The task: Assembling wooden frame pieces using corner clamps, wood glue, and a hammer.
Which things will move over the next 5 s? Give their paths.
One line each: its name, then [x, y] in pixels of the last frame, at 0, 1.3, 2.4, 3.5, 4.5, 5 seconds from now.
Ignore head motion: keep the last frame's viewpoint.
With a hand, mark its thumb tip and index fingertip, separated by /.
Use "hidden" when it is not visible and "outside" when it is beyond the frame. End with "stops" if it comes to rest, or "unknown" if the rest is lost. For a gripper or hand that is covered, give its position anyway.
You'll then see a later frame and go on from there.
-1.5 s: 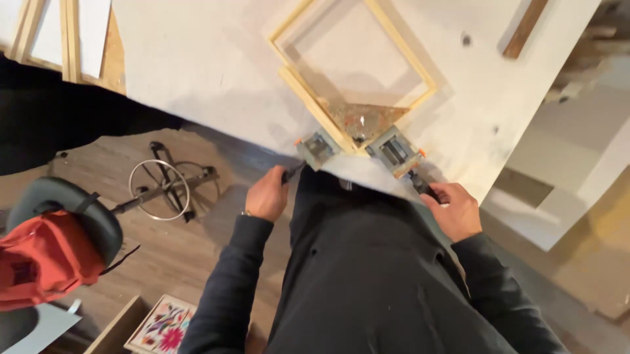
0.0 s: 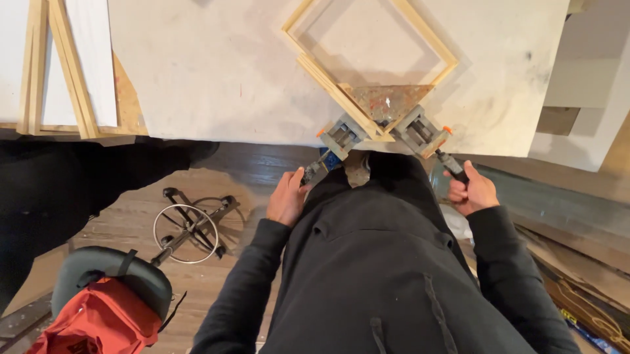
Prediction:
rectangular wooden frame: [371, 46] [371, 46] [371, 46] [371, 46] [366, 3] [479, 4]
triangular wooden block: [387, 101] [387, 101] [387, 101] [440, 25] [495, 67] [495, 67]
gray metal corner clamp: [384, 128] [387, 113] [386, 109] [381, 71] stops
left hand: [307, 186]/[300, 168] [292, 160]/[305, 176] [358, 139]/[336, 107] [351, 110]/[330, 79] [356, 67]/[339, 49] [391, 42]/outside
right hand: [469, 162]/[447, 174] [464, 163]/[463, 153] [400, 131]/[428, 97] [425, 69]/outside [422, 45]/[414, 46] outside

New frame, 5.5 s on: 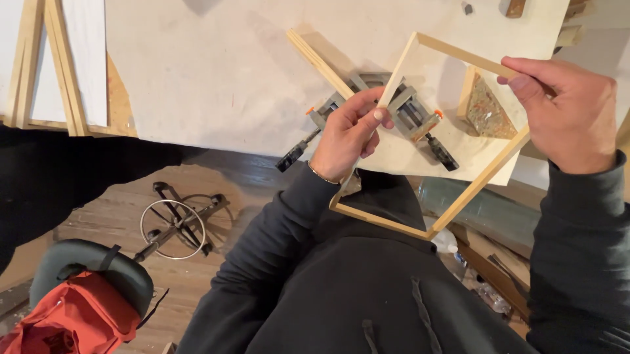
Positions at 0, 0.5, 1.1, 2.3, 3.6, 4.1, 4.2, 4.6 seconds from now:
rectangular wooden frame: [441, 138] [445, 151] [440, 168] [376, 119] [334, 174] [335, 177] [336, 179] [335, 174]
left hand: [380, 113]/[392, 95] [388, 126]/[399, 104] [385, 138]/[395, 116] [314, 105]/[320, 88] [308, 127]/[324, 106] [319, 123]/[319, 116] [324, 120]/[328, 110] [320, 121]/[322, 115]
right hand: [512, 76]/[510, 61] [463, 95]/[485, 61] [427, 70]/[429, 56] [431, 160]/[424, 144] [485, 149]/[496, 117] [492, 152]/[502, 123] [499, 172]/[490, 140] [448, 208]/[440, 179]

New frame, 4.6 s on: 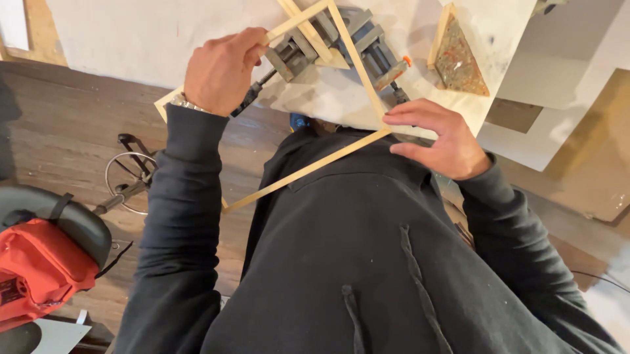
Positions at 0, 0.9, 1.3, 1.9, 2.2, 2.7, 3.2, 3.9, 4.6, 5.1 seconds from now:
rectangular wooden frame: [276, 108] [271, 114] [270, 110] [241, 58] outside hidden outside outside outside hidden
left hand: [261, 47]/[264, 40] [257, 48]/[262, 39] [253, 51]/[258, 41] [192, 22]/outside [136, 2]/outside outside outside outside [14, 9]/outside [83, 70]/[67, 25]
right hand: [396, 152]/[389, 121] [393, 140]/[383, 123] [386, 143]/[379, 123] [422, 105]/[431, 114] [391, 96]/[384, 94] [347, 94]/[349, 123] [273, 102]/[274, 125] [246, 99]/[249, 97] [226, 87]/[234, 108] [168, 24]/[154, 55]

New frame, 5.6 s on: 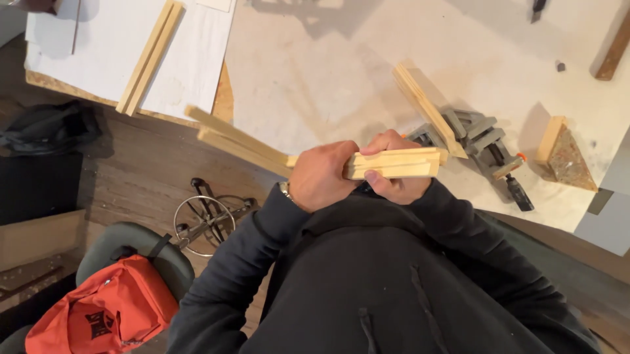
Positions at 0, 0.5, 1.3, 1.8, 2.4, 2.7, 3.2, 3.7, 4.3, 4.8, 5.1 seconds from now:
bunch of L-shaped wooden frame halves: [325, 165] [333, 173] [342, 161] [342, 160] [342, 159] [342, 157] [342, 156] [336, 151] [333, 161] [340, 172] [338, 173]
left hand: [359, 174]/[355, 155] [369, 177]/[369, 172] [361, 157]/[345, 183] [359, 156]/[345, 183] [351, 143]/[346, 179] [354, 142]/[345, 180] [358, 144]/[343, 177] [358, 153]/[365, 155] [339, 172]/[346, 163] [347, 180]/[346, 181] [346, 181]/[345, 185]
right hand: [365, 168]/[369, 150] [376, 157]/[370, 138] [381, 123]/[371, 114] [382, 125]/[372, 118] [381, 120]/[375, 120] [383, 117]/[375, 117] [386, 113]/[378, 112] [384, 105]/[377, 113] [399, 92]/[385, 97] [394, 104]/[382, 110] [392, 106]/[379, 112]

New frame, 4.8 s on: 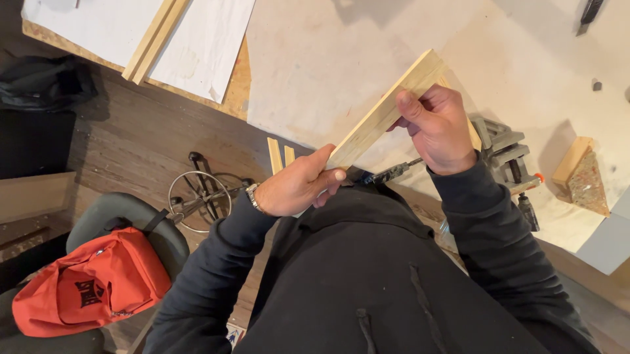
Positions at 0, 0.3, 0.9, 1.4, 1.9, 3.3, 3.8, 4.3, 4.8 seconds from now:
bunch of L-shaped wooden frame halves: [338, 161] [336, 162] [318, 157] [309, 152] [297, 150] [274, 159] [348, 198] [362, 225] [367, 221]
left hand: [344, 171]/[342, 171] [343, 171]/[340, 174] [330, 163]/[328, 153] [322, 156]/[321, 139] [344, 156]/[343, 132] [346, 140]/[333, 153] [429, 180]/[412, 191] [443, 206]/[429, 217] [446, 208]/[442, 208]
right hand: [407, 95]/[392, 99] [405, 97]/[388, 101] [402, 93]/[379, 91] [390, 90]/[374, 87] [342, 140]/[333, 125] outside outside outside outside

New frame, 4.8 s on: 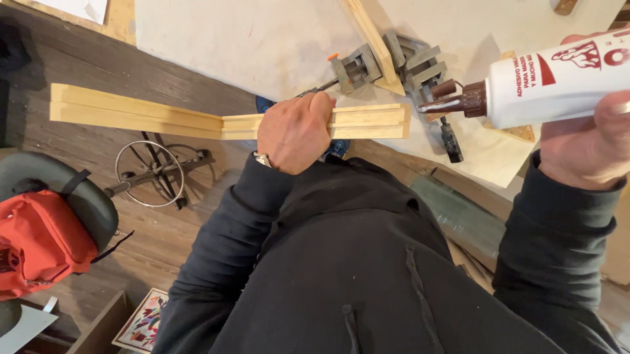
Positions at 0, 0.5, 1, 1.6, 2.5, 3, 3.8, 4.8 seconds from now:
white glue bottle with brown nozzle: [559, 84] [552, 81] [545, 78] [547, 76] [545, 78] [544, 84] [539, 90] [536, 89]
right hand: [600, 102]/[598, 57] [598, 105]/[592, 58] [590, 103]/[584, 58] [592, 98]/[588, 58] [585, 104]/[577, 52] [589, 106]/[584, 56] [578, 114]/[580, 58] [575, 113]/[570, 75]

